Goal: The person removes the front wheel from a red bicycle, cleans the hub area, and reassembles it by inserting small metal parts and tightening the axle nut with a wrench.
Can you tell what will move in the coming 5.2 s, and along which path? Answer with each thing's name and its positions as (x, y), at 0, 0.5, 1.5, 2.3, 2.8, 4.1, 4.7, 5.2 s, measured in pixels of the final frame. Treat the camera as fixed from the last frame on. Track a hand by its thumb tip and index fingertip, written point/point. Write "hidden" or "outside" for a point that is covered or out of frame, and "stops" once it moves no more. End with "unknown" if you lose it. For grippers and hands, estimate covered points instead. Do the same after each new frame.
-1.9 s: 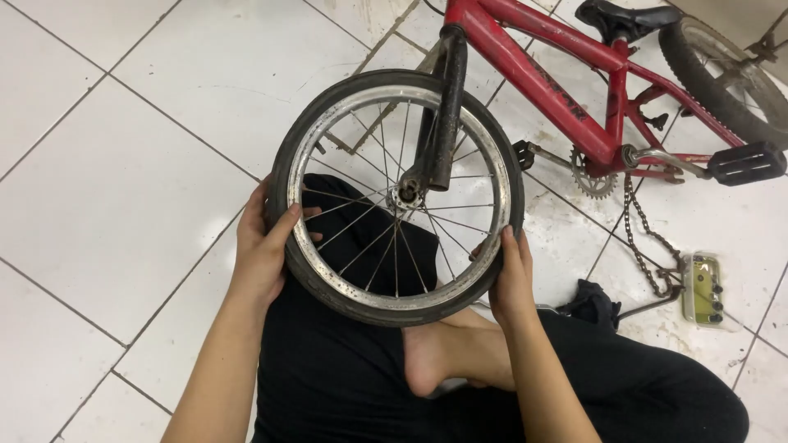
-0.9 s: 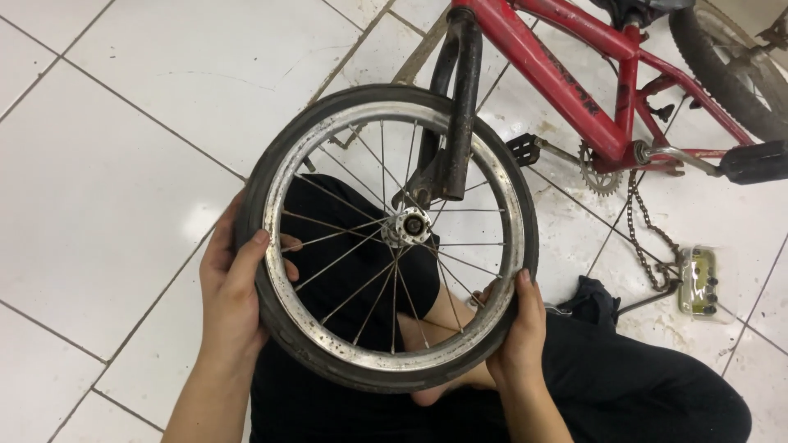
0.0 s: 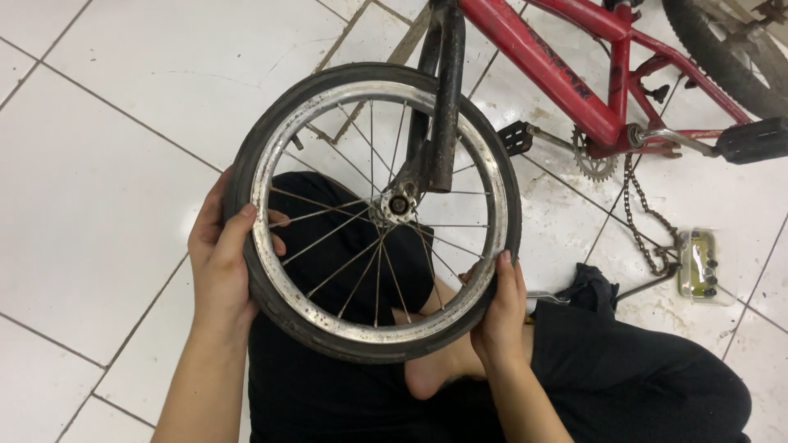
small spoked front wheel with black tire: (376, 213) (382, 205) (390, 202) (400, 202) (400, 199) (357, 230) (384, 208) (403, 198)
left hand: (254, 212)/(239, 175) (262, 194)/(246, 157) (267, 182)/(258, 149) (266, 213)/(278, 166) (284, 234)/(282, 167) (362, 223)/(373, 208) (387, 227)/(381, 213) (401, 215)/(396, 203)
right hand: (507, 254)/(492, 257) (513, 250)/(499, 252) (517, 248)/(502, 245) (530, 235)/(511, 236) (531, 242)/(512, 241) (477, 290)/(467, 249) (480, 282)/(457, 241) (485, 274)/(479, 231)

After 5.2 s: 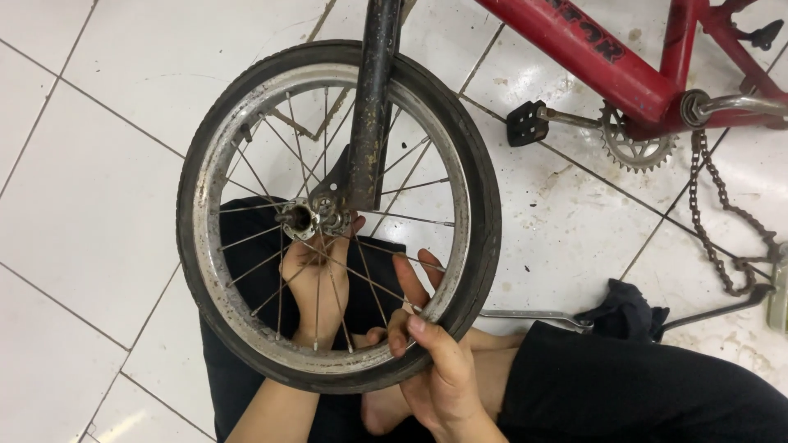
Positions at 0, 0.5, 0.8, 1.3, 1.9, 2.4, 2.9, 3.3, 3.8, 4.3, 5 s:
small spoked front wheel with black tire: (335, 217) (332, 212) (340, 207) (337, 217) (334, 223) (333, 222) (333, 223) (347, 227) (339, 222) (332, 221) (317, 222)
left hand: (348, 230)/(343, 216) (346, 224)/(340, 215) (347, 224)/(317, 204) (345, 228)/(342, 207) (335, 238)/(332, 220) (338, 227)/(350, 222) (341, 232)/(343, 228) (354, 238)/(355, 242) (346, 233)/(353, 229) (316, 223)/(347, 219) (296, 221)/(328, 219)
right hand: (408, 320)/(428, 257) (412, 312)/(406, 252) (421, 305)/(433, 243) (429, 313)/(437, 252) (439, 314)/(443, 256) (435, 317)/(442, 259) (432, 313)/(435, 258) (448, 310)/(451, 257) (453, 283)/(450, 242) (463, 268)/(449, 239) (436, 288)/(430, 254)

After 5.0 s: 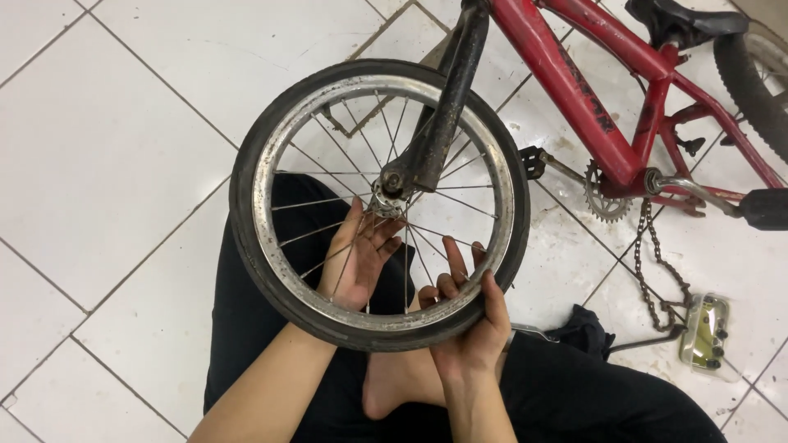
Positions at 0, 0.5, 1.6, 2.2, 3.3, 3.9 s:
left hand: (358, 200)/(382, 205) (365, 201)/(397, 206) (368, 210)/(384, 199) (360, 212)/(369, 192) (389, 214)/(376, 195) (376, 217)/(369, 205)
right hand: (486, 274)/(476, 248) (518, 250)/(495, 225) (508, 250)/(487, 228) (491, 257)/(477, 231) (496, 268)/(478, 245) (477, 283)/(472, 249)

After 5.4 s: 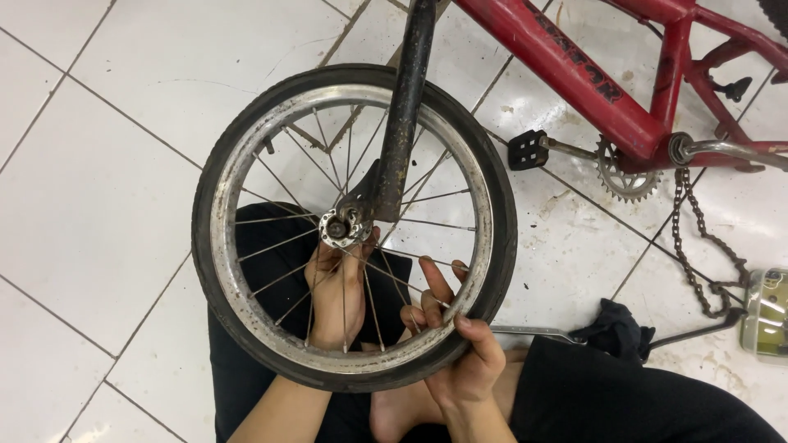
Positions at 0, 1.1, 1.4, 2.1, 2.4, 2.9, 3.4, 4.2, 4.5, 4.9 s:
small spoked front wheel with black tire: (353, 228) (348, 228) (350, 230) (347, 231) (345, 231) (347, 228) (354, 226) (350, 226) (351, 224) (332, 232)
left hand: (358, 239)/(351, 223) (361, 241)/(359, 233) (360, 241)/(357, 240) (354, 245)/(354, 229) (358, 241)/(351, 230) (358, 237)/(357, 228) (356, 236)/(354, 224) stops
right hand: (458, 320)/(456, 266) (460, 322)/(458, 269) (462, 324)/(457, 270) (453, 329)/(452, 272) (453, 324)/(452, 272) (460, 304)/(452, 259) (475, 260)/(460, 227) (480, 264)/(502, 230) (455, 272)/(507, 240) (331, 237)/(334, 222)

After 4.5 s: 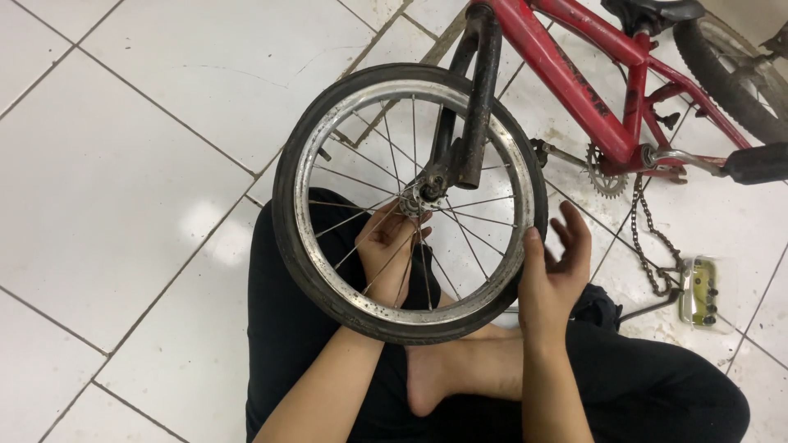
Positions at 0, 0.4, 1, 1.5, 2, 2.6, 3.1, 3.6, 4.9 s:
small spoked front wheel with black tire: (411, 203) (411, 203) (409, 203) (413, 204) (413, 204) (429, 293) (465, 337) (531, 356) (575, 251)
left hand: (420, 217)/(407, 200) (420, 216)/(408, 202) (422, 215)/(408, 202) (427, 215)/(413, 201) (425, 219)/(413, 205) (431, 292)/(420, 280) (481, 349)/(469, 327) (541, 389)/(531, 333) (535, 232)/(533, 229)
right hand: (529, 232)/(570, 206) (435, 199)/(447, 183) (430, 192)/(438, 188) (507, 229)/(576, 187) (514, 241)/(538, 220) (543, 308)/(548, 276) (571, 338)/(563, 316) (597, 392)/(598, 364) (492, 285)/(485, 286)

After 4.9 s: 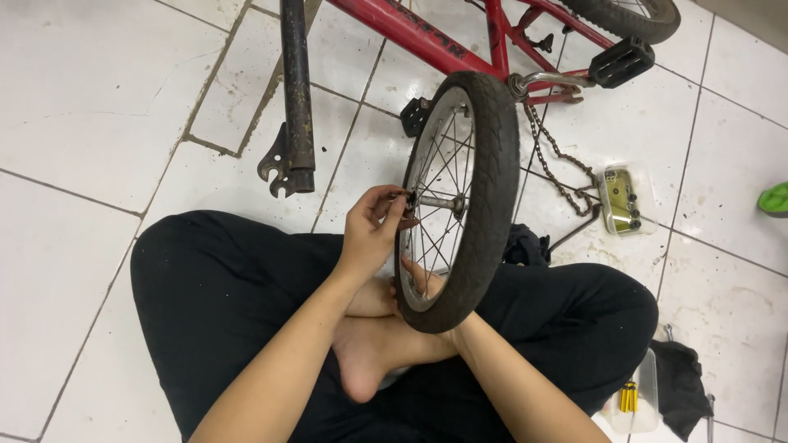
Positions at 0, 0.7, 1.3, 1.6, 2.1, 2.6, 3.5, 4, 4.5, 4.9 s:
small spoked front wheel with black tire: (456, 203) (431, 199) (419, 198) (439, 204) stops
left hand: (402, 197)/(404, 194) (395, 195)/(393, 187) (388, 197)/(392, 183) (399, 203)/(401, 189) stops
right hand: (387, 260)/(395, 261) (468, 228)/(489, 190) (447, 206)/(448, 194) (464, 200)/(455, 198) (464, 204)/(452, 208) (459, 202)/(452, 202) (462, 206)/(453, 212) (459, 209)/(452, 209) (464, 204)/(450, 218) (460, 205)/(450, 200)

